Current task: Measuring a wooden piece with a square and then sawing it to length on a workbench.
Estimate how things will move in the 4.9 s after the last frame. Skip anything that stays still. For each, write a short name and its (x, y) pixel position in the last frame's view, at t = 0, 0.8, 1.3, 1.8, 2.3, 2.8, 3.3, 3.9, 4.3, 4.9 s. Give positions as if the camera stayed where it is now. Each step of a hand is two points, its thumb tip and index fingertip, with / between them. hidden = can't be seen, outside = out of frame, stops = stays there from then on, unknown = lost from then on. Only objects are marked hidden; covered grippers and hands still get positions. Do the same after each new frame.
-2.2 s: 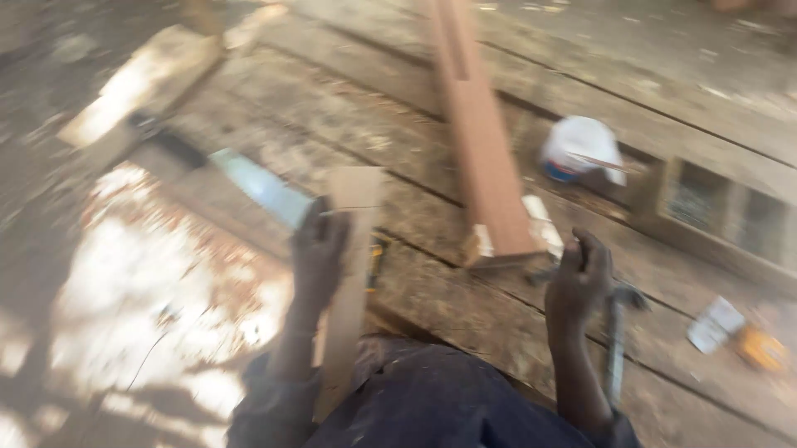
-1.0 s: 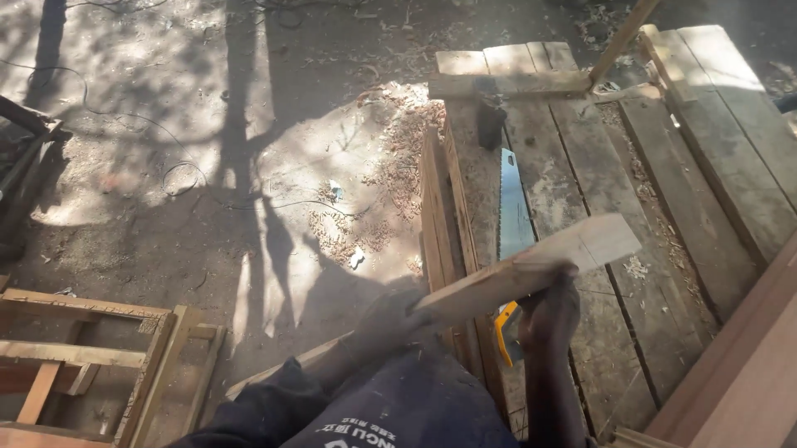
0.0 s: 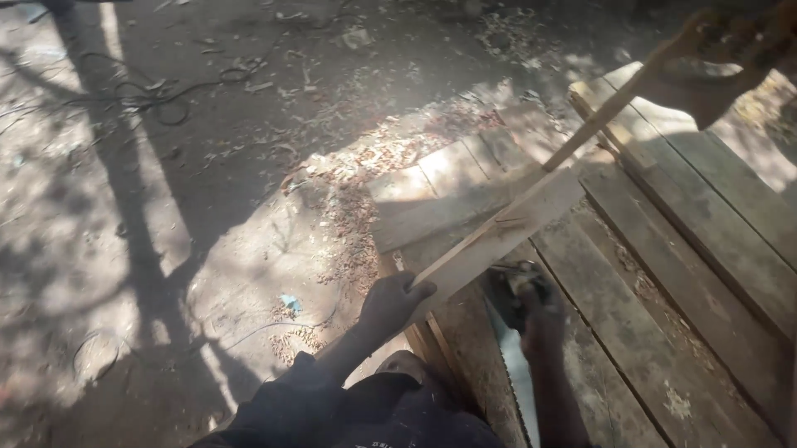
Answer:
pale moulded wooden strip: (455, 268) (505, 206) (520, 200) (561, 190) (556, 177) (568, 172) (568, 171) (564, 170) (567, 169) (570, 166)
hand saw with yellow and black handle: (517, 373) outside outside (755, 447) (734, 331) (594, 286) (575, 266) (549, 256) (540, 274) (532, 272)
dark metal hand plane: (506, 294) (661, 424) stops
left hand: (431, 283)/(409, 295) (497, 222)/(480, 217) (506, 212)/(505, 187) (543, 199)/(546, 181) (528, 187)/(536, 181) (543, 178)/(565, 158) (546, 174)/(569, 159) (552, 176)/(572, 156) stops
right hand: (519, 288)/(531, 266) outside unknown

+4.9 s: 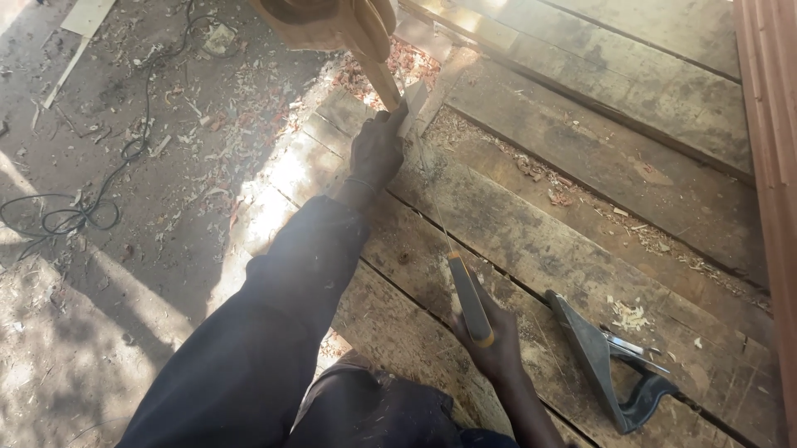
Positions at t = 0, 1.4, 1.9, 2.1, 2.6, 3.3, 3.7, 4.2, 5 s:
pale moulded wooden strip: (407, 117) (375, 174) (380, 177) (377, 180) (380, 175) (373, 184) stops
hand saw with yellow and black handle: (446, 236) (428, 179) (439, 220) (437, 217) (448, 233) (443, 223) (441, 231) (411, 138) (448, 262)
left hand: (399, 138)/(407, 105) (417, 136)/(401, 119) (407, 133)/(396, 115) (406, 135)/(397, 122) (412, 134)/(400, 110) (394, 128)/(398, 120) (395, 134)/(398, 111) (406, 133)/(399, 116) (395, 134)/(397, 109)
right hand: (451, 313)/(461, 276) (433, 252)/(447, 217) (441, 297)/(455, 257) (436, 275)/(452, 235) (444, 302)/(463, 264) (449, 298)/(466, 253) (448, 311)/(461, 268) (417, 206)/(429, 171) (446, 321)/(450, 285)

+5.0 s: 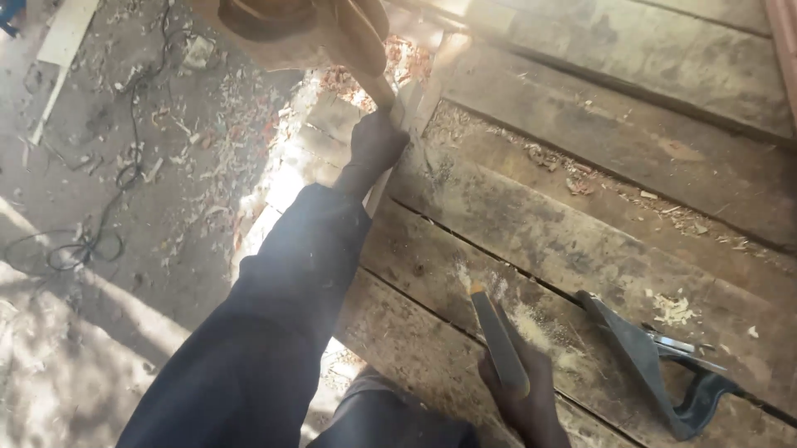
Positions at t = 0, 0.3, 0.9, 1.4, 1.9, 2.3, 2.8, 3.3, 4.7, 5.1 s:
pale moulded wooden strip: (376, 194) (376, 193) (372, 194) (372, 201) (369, 204) (369, 204) (369, 213) (372, 207) (371, 193) (370, 201)
hand saw with yellow and black handle: (468, 276) (419, 157) (428, 176) (412, 149) (399, 136) (417, 161) (433, 204) (459, 243) (432, 178) (400, 116)
left hand: (393, 143)/(392, 116) (404, 136)/(393, 121) (395, 135)/(391, 137) (399, 139)/(393, 133) (397, 138)/(389, 130) (388, 135)/(390, 131) (398, 144)/(391, 129) (400, 147)/(392, 132) (395, 137)/(384, 127) (389, 139)/(385, 128)
right hand: (473, 341)/(474, 302) (435, 232)/(446, 187) (439, 240)/(451, 203) (421, 228)/(431, 183) (413, 210)/(427, 165) (426, 225)/(438, 173) (447, 265)/(455, 222) (457, 291)/(473, 252) (442, 264)/(449, 218) (406, 192)/(419, 156)

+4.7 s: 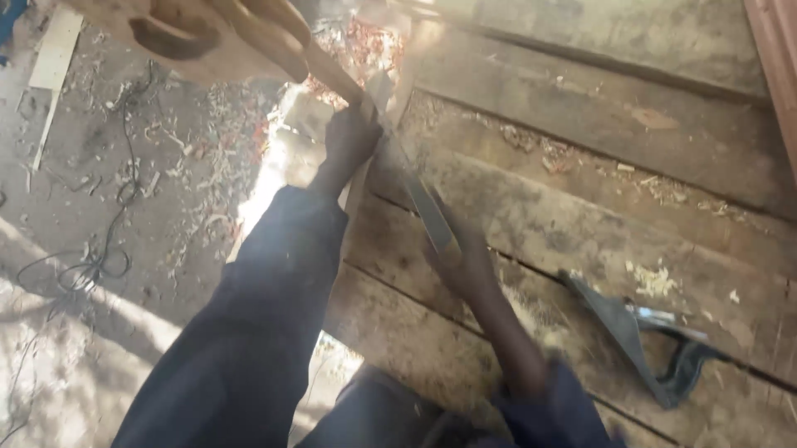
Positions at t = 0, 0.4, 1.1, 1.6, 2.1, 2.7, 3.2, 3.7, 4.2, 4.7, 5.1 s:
pale moulded wooden strip: (355, 193) (355, 201) (351, 196) (354, 201) (358, 211) (351, 212) stops
hand saw with yellow and black handle: (408, 174) (371, 116) (407, 179) (381, 133) (373, 119) (383, 145) (371, 123) (370, 115) (376, 134) (410, 190) (435, 247)
right hand: (425, 259)/(428, 212) (384, 190)/(395, 153) (412, 251)/(423, 206) (398, 208)/(402, 166) (373, 171)/(386, 133) (399, 211)/(407, 163) (380, 172)/(392, 131) (381, 171)/(389, 129) (387, 183)/(401, 149) (418, 230)/(422, 198) (457, 315)/(458, 284)

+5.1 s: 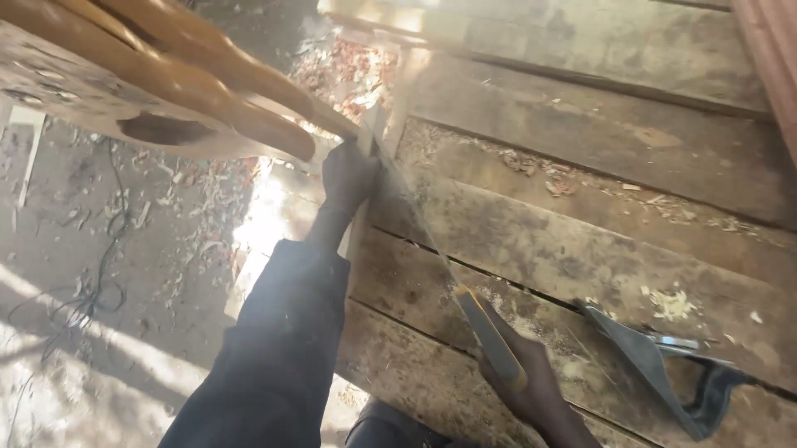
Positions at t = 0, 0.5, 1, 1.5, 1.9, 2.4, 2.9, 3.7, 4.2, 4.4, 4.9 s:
pale moulded wooden strip: (354, 234) (360, 230) (364, 224) (378, 416) outside outside outside outside outside outside outside
hand saw with yellow and black handle: (446, 264) (406, 155) (446, 207) (438, 208) stops
left hand: (370, 160)/(358, 146) (373, 159)/(367, 151) (385, 170)/(376, 157) (443, 354)/(457, 302) (515, 445)/(542, 375) outside outside outside outside outside outside
right hand: (479, 341)/(476, 307) (413, 213)/(422, 168) (428, 339)/(432, 295) (409, 378)/(394, 339) (570, 413)/(515, 400) outside outside outside outside outside outside

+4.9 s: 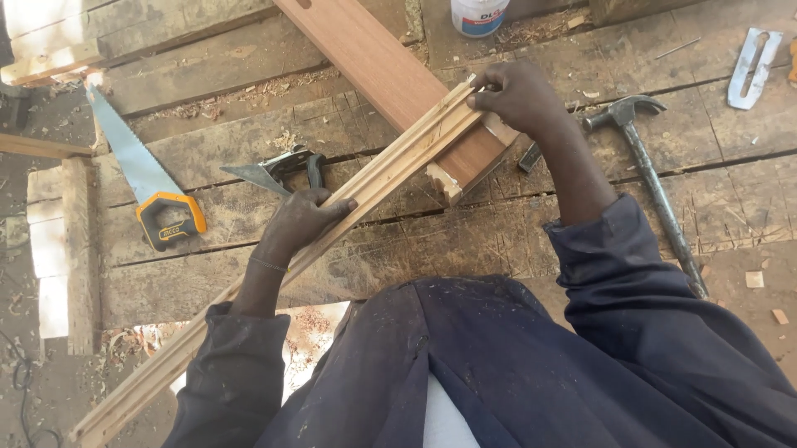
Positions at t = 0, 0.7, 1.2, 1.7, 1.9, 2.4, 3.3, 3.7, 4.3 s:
pale moulded wooden strip: (294, 261) (353, 219) (353, 217) (351, 218) (349, 219) (345, 220) (343, 226) (346, 221) (348, 217)
short white pencil: (479, 87) (474, 83) (474, 80) (471, 77) (471, 79) (512, 119) (446, 157) stops
left hand: (357, 203)/(321, 222) (432, 138)/(396, 153) (427, 144)/(401, 155) (428, 143)/(400, 158) (428, 143)/(396, 157) (429, 144)/(402, 162) (427, 149)/(403, 165) (428, 145)/(399, 162) (429, 144)/(396, 155)
right hand: (470, 102)/(474, 96) (470, 102)/(474, 103) (469, 104)/(473, 105) (468, 102)/(472, 103) (469, 100)/(473, 101) (533, 106)/(509, 109) (448, 158)/(439, 151) (442, 156)/(439, 161) (444, 158)/(440, 160)

